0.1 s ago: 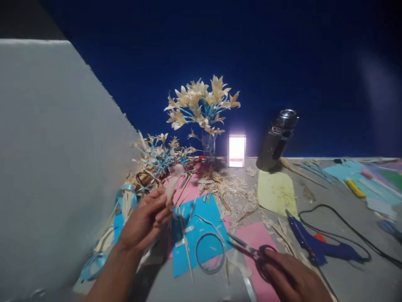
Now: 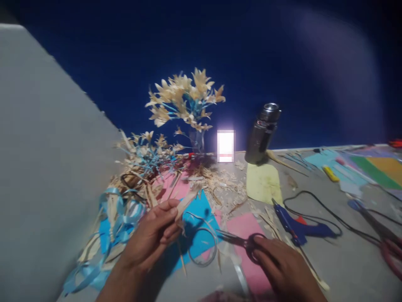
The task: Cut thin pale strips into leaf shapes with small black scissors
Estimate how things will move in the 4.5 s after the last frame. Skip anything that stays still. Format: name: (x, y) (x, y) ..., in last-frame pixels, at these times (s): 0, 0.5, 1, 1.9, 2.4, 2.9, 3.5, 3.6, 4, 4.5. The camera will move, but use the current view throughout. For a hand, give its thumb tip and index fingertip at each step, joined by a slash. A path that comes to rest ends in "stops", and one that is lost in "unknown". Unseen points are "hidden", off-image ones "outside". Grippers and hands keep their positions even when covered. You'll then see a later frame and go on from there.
small black scissors: (244, 243) (246, 235) (249, 229) (249, 229) (249, 229) (249, 229) (249, 229) (249, 229) (245, 232) (252, 234)
thin pale husk strip: (185, 204) (235, 221) (258, 234) (272, 237) (262, 257) (261, 278) (253, 282) (240, 272) (198, 236) (212, 228)
left hand: (180, 209)/(180, 207) (235, 226)/(229, 230) (257, 235)/(244, 243) (265, 251)/(254, 259) (270, 268)/(262, 271) (274, 301)/(259, 290) (262, 296)/(246, 289) (246, 283)/(231, 283) (201, 230)/(197, 242) (218, 230)/(213, 226)
right hand: (257, 250)/(250, 242) (259, 244)/(253, 242) (252, 252)/(253, 243) (285, 229)/(286, 229) (266, 257)/(267, 254) (271, 291)/(268, 273) (255, 273)/(260, 266) (253, 254)/(253, 249) (255, 239)/(255, 240) (261, 245)/(261, 246)

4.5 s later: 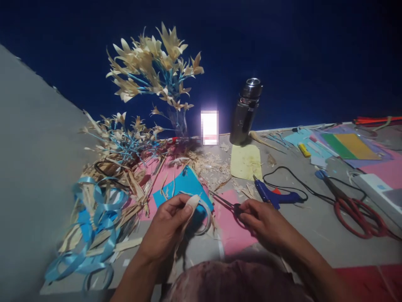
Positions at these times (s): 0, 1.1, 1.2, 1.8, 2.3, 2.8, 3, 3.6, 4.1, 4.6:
small black scissors: (232, 208) (256, 207) (255, 200) (260, 198) (234, 227) (229, 224) (227, 227) (229, 230) (256, 200) (250, 197)
thin pale husk strip: (192, 206) (218, 212) (223, 214) (226, 216) (221, 204) (221, 209) (219, 211) (220, 210) (222, 200) (231, 207)
left hand: (197, 207)/(193, 205) (224, 211)/(217, 211) (229, 215)/(220, 218) (222, 215)/(214, 219) (220, 207)/(211, 209) (208, 211)/(215, 203) (207, 195)/(219, 209) (222, 205)/(218, 215) (223, 199)/(217, 202) (235, 211)/(228, 213)
right hand: (240, 217)/(240, 218) (241, 233)/(240, 224) (239, 228)/(236, 212) (237, 208)/(241, 203) (227, 257)/(237, 244) (223, 241)/(239, 235) (223, 242)/(237, 235) (222, 244)/(238, 243) (235, 218)/(236, 209) (229, 215)/(234, 204)

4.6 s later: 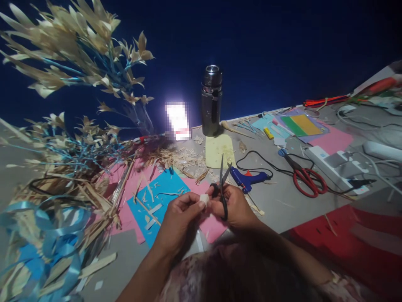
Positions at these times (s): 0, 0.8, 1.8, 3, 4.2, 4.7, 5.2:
small black scissors: (220, 186) (227, 182) (217, 195) (226, 184) (230, 180) (235, 182) (233, 188)
thin pale husk strip: (204, 200) (195, 200) (206, 201) (213, 208) (206, 205) (207, 206) (213, 209)
left hand: (207, 203)/(202, 206) (198, 200)/(196, 204) (210, 205)/(205, 208) (213, 207)/(209, 215) (209, 207)/(205, 215) stops
right hand: (203, 208)/(208, 195) (218, 197)/(218, 193) (208, 210)/(207, 201) (211, 205)/(215, 198) (219, 204)/(218, 202) (221, 204)/(219, 200) (213, 209)/(219, 199)

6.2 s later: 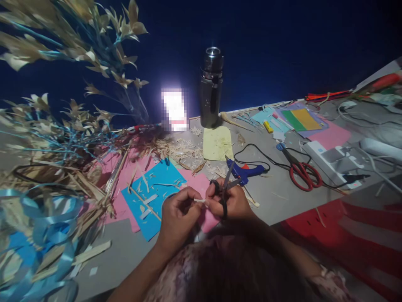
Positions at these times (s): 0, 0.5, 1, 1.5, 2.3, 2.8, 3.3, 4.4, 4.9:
small black scissors: (225, 187) (229, 186) (225, 179) (230, 188) (223, 187) (229, 178) (220, 184) (230, 181) (212, 202)
thin pale husk strip: (200, 200) (207, 203) (206, 198) (207, 201) (207, 206) (207, 207) (211, 211) (207, 205) (192, 196)
left hand: (202, 202)/(201, 206) (188, 195)/(189, 193) (196, 208)/(207, 199) (203, 201)/(202, 201) (205, 203)/(201, 213) (206, 209)/(199, 219) (210, 213)/(205, 220) (204, 206)/(202, 211) (191, 193)/(188, 197)
right hand: (204, 206)/(209, 198) (208, 201)/(213, 199) (208, 197)/(211, 194) (208, 195)/(213, 192) (207, 207)/(210, 197) (222, 201)/(216, 195) (217, 206)/(216, 207) (211, 203)/(214, 198) (205, 223)/(205, 217)

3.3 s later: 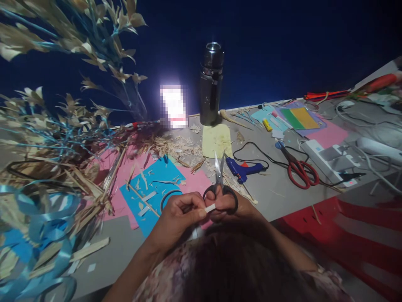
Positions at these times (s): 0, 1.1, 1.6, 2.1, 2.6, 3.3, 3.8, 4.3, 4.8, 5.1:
small black scissors: (219, 181) (229, 179) (211, 199) (205, 210) (204, 210) (221, 183) (220, 176) (199, 202) stops
thin pale husk strip: (210, 208) (206, 202) (191, 193) (189, 195) (189, 195) (197, 192) (203, 197) (188, 184) (191, 185) (192, 185)
left hand: (209, 210)/(204, 217) (203, 203)/(201, 208) (190, 191)/(187, 194) (189, 192)/(185, 196) (190, 192)/(183, 197) (194, 192)/(192, 193) (202, 197)/(197, 200) (190, 184)/(186, 189) (194, 186)/(189, 190) (193, 187)/(188, 191)
right hand: (217, 203)/(215, 204) (211, 200)/(213, 195) (204, 220)/(204, 214) (205, 232)/(208, 233) (204, 231)/(218, 231) (202, 206)/(202, 195) (200, 196)/(204, 187) (195, 226)/(203, 224) (195, 223)/(200, 224) (191, 223)/(202, 224)

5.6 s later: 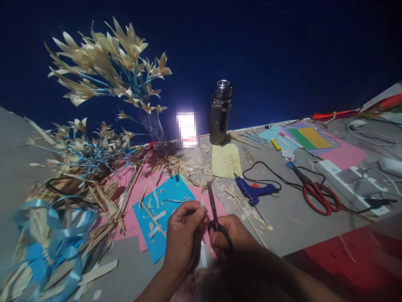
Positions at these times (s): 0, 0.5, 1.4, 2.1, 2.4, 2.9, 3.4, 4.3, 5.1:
small black scissors: (215, 218) (235, 201) (232, 206) (230, 206) (217, 227) (214, 233) (235, 200) (233, 196) (240, 189)
thin pale husk strip: (203, 205) (214, 210) (213, 219) (212, 225) (202, 215) (199, 214) (211, 216) (209, 206) (218, 207)
left hand: (204, 208)/(200, 212) (217, 216)/(209, 211) (213, 215)/(211, 223) (213, 225)/(212, 229) (202, 214)/(200, 214) (200, 212)/(197, 215) (211, 217)/(208, 216) (209, 213)/(204, 212) (214, 211)/(213, 212)
right hand: (206, 242)/(216, 248) (212, 221)/(219, 207) (212, 232)/(218, 218) (212, 238)/(218, 223) (217, 254)/(217, 250) (213, 263)/(222, 262) (213, 220)/(217, 214) (213, 219)/(218, 213) (221, 205)/(224, 204)

